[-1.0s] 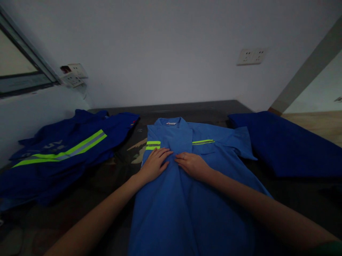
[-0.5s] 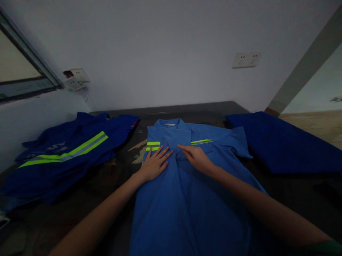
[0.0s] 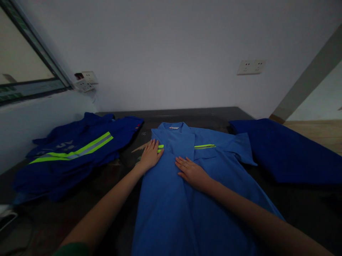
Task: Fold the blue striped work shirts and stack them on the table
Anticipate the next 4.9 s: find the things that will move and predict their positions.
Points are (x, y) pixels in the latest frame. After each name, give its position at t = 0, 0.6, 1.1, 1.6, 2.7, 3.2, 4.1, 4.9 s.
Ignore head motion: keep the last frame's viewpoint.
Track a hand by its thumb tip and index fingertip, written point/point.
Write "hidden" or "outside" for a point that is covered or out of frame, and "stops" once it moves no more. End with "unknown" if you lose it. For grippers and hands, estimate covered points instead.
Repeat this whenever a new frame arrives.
light blue striped work shirt: (190, 186) (192, 179) (189, 178) (191, 183) (191, 185) (191, 187) stops
left hand: (163, 150)/(158, 142) (156, 132)/(155, 126) (161, 129)/(161, 131) (161, 139)/(162, 136) (176, 140)/(174, 133) (173, 143)/(177, 143) (171, 151)/(171, 152) (174, 151)/(176, 143)

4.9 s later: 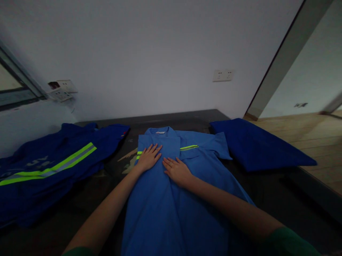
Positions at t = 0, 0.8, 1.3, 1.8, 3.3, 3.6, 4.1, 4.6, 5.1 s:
light blue striped work shirt: (177, 188) (188, 199) (185, 195) (191, 210) (170, 204) (169, 190) (168, 175) (168, 177) (168, 179)
left hand: (161, 155)/(162, 147) (191, 152)/(192, 143) (230, 152)/(232, 149) (182, 130)/(183, 127) (149, 146)/(149, 142) (148, 148)/(147, 140) (147, 148)/(148, 142) (145, 149)/(146, 141) (144, 148)/(145, 141)
right hand: (165, 172)/(161, 164) (303, 255)/outside unknown

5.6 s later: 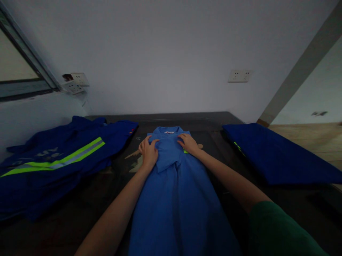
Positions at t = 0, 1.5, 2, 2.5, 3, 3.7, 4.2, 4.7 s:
light blue striped work shirt: (176, 188) (177, 197) (176, 196) (176, 196) (177, 195) (176, 198) (178, 214) (188, 247)
left hand: (154, 149)/(159, 141) (170, 174)/(175, 171) (170, 174)/(176, 170) (172, 174)/(175, 171) (174, 179)/(178, 171) (173, 181)/(179, 169) (172, 183)/(178, 170) outside
right hand: (179, 141)/(178, 138) (178, 164)/(176, 165) (175, 162)/(175, 162) (172, 164)/(172, 161) (178, 164)/(172, 160) (188, 152)/(187, 146) (183, 159)/(181, 151) outside

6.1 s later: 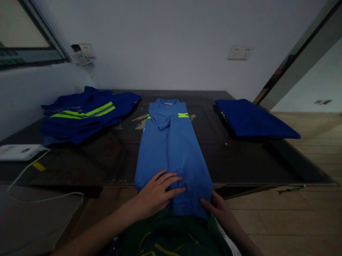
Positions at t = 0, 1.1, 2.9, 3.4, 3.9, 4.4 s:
light blue striped work shirt: (171, 153) (170, 154) (180, 162) (172, 147) stops
left hand: (165, 197)/(186, 189) (142, 191)/(153, 189) (135, 110)/(138, 109) (157, 114)/(157, 114) (152, 117)/(148, 115) (147, 131)/(147, 125)

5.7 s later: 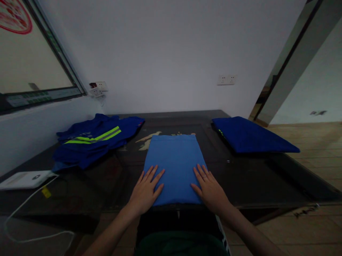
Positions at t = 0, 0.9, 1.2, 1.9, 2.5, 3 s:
left hand: (162, 184)/(165, 170) (171, 151)/(171, 144) (164, 142)/(162, 136) (172, 143)/(173, 138) (176, 173)/(180, 162) (178, 188)/(180, 171)
right hand: (191, 184)/(193, 169) (176, 152)/(176, 146) (181, 141)/(182, 135) (174, 144)/(173, 139) (181, 170)/(177, 159) (181, 184)/(178, 170)

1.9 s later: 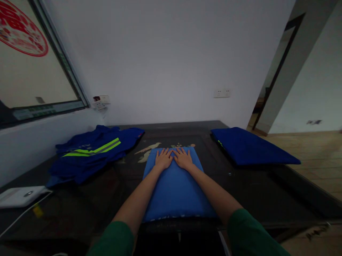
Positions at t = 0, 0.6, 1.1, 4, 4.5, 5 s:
light blue striped work shirt: (175, 181) (174, 178) (174, 180) (248, 146) (247, 143) (248, 142)
left hand: (172, 155)/(173, 149) (177, 188)/(180, 175) (178, 205)/(180, 185) unknown
right hand: (174, 155)/(173, 150) (181, 184)/(177, 172) (182, 200)/(178, 184) (286, 150)/(284, 148) (281, 149)/(279, 148) (286, 150)/(283, 149)

